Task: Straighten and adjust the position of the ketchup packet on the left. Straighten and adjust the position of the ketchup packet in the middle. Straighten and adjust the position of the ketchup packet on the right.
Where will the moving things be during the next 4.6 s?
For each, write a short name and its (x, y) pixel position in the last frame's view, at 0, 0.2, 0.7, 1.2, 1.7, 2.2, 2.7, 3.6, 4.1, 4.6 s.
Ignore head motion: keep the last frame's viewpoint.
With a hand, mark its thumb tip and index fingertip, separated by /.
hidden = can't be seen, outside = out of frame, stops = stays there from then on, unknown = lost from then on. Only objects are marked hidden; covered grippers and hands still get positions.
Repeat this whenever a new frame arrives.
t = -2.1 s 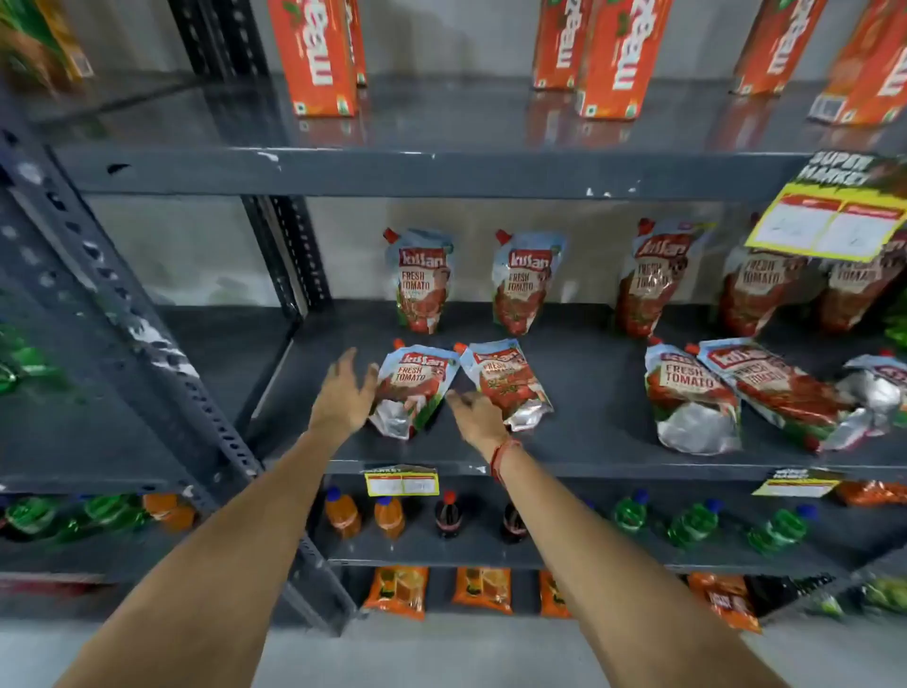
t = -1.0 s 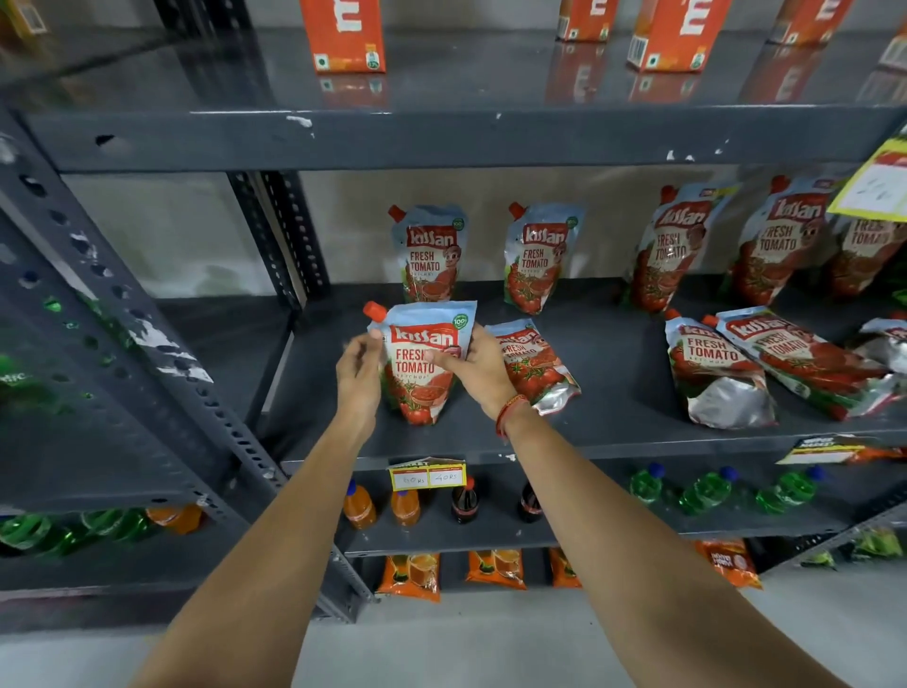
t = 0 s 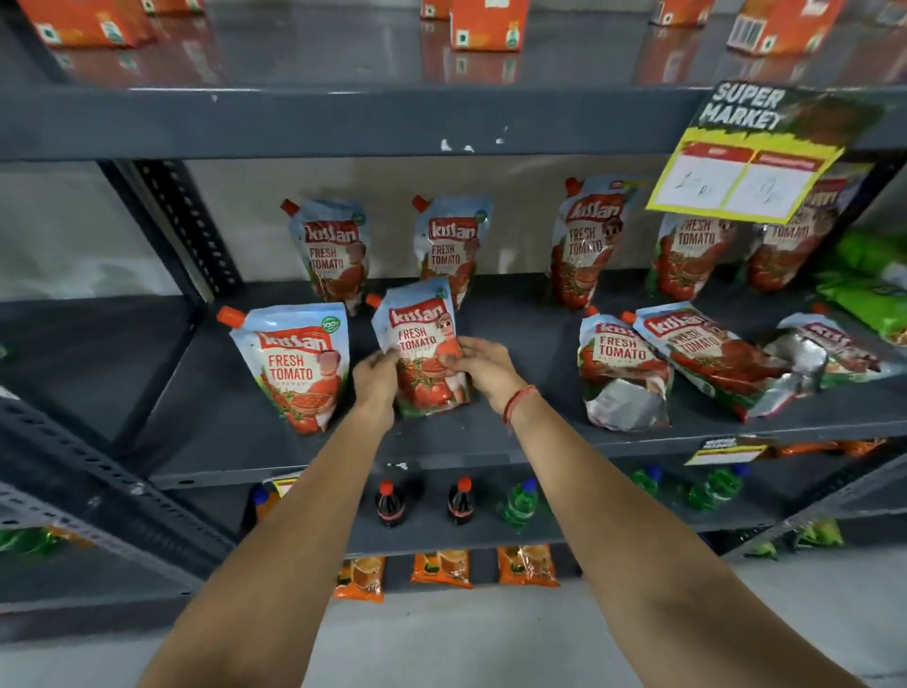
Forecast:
large Kissan ketchup pouch: (622, 370) (622, 370) (622, 370) (619, 368) (582, 394) (599, 341) (588, 326) (561, 331) stops
large Kissan ketchup pouch: (716, 357) (716, 357) (716, 357) (716, 357) (716, 357) (716, 357) (716, 357) (696, 356) (731, 322) (756, 303)
left hand: (401, 348)/(404, 350) (381, 332)/(394, 332) (421, 389)/(408, 386) (595, 359)/(581, 369) (555, 367)/(535, 383) (570, 289)/(582, 318) (577, 287)/(554, 291) (667, 328)/(643, 343) (702, 270)/(690, 282) (755, 289)/(700, 268)
right hand: (440, 366)/(446, 352) (439, 357)/(454, 335) (476, 359)/(488, 337) (654, 364)/(672, 362) (641, 353)/(635, 370) (661, 291)/(648, 306) (680, 275)/(670, 284) (710, 316)/(707, 323) (767, 263)/(750, 278) (824, 256)/(810, 268)

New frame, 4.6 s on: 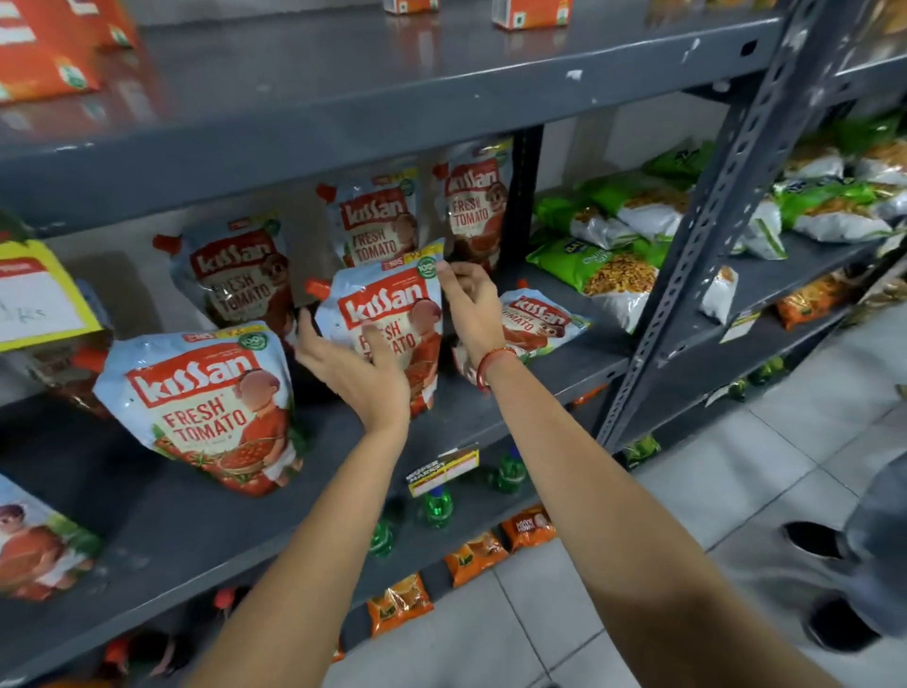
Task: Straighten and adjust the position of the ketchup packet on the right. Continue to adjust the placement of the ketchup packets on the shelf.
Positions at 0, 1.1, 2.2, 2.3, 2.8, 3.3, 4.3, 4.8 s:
large Kissan ketchup pouch: (390, 329) (404, 332) (404, 332) (404, 332) (404, 332) (404, 332) (443, 342) (446, 342)
large Kissan ketchup pouch: (534, 325) (523, 338) (551, 293) (560, 290) (572, 287) (581, 289) stops
left hand: (367, 322)/(312, 313) (502, 313)/(500, 330) (564, 358)/(529, 339) (576, 359)/(539, 335) (586, 360)/(543, 337) (482, 378)/(474, 371) (460, 415)/(422, 389) (462, 413)/(423, 390)
right hand: (436, 262)/(440, 273) (553, 305)/(550, 309) (567, 344)/(567, 324) (574, 342)/(573, 322) (582, 344)/(581, 323) (570, 360)/(582, 350) (475, 404)/(478, 369) (479, 401)/(480, 370)

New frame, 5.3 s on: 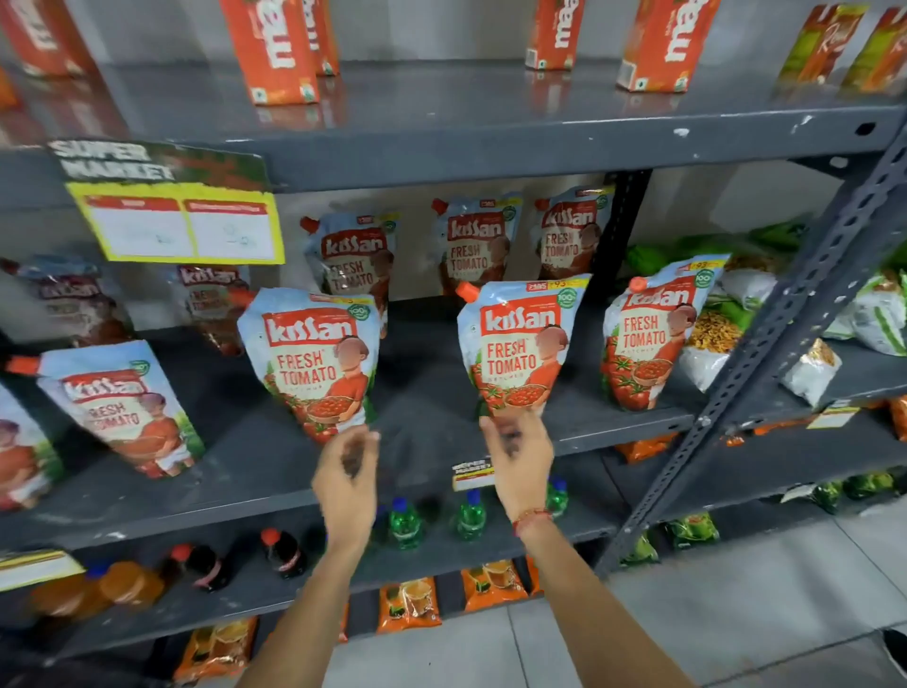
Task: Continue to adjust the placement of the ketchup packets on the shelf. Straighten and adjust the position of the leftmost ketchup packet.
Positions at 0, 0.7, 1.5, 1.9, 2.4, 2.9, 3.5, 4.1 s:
small Kissan ketchup pouch: (126, 409) (126, 409) (126, 409) (126, 409) (152, 406) (187, 414) (192, 414) (178, 416)
large Kissan ketchup pouch: (315, 362) (338, 371) (371, 369) stops
left hand: (375, 435)/(370, 426) (328, 444)/(314, 419) (355, 442)/(335, 418) (186, 454)/(193, 450) (136, 465)/(133, 436) (167, 474)/(172, 448) (169, 475)/(172, 449) outside
right hand: (483, 418)/(491, 413) (347, 435)/(374, 397) (378, 437)/(407, 400) (284, 443)/(298, 437) (143, 460)/(178, 427) (174, 468)/(209, 436) (181, 468)/(223, 439) (77, 490)/(94, 488)

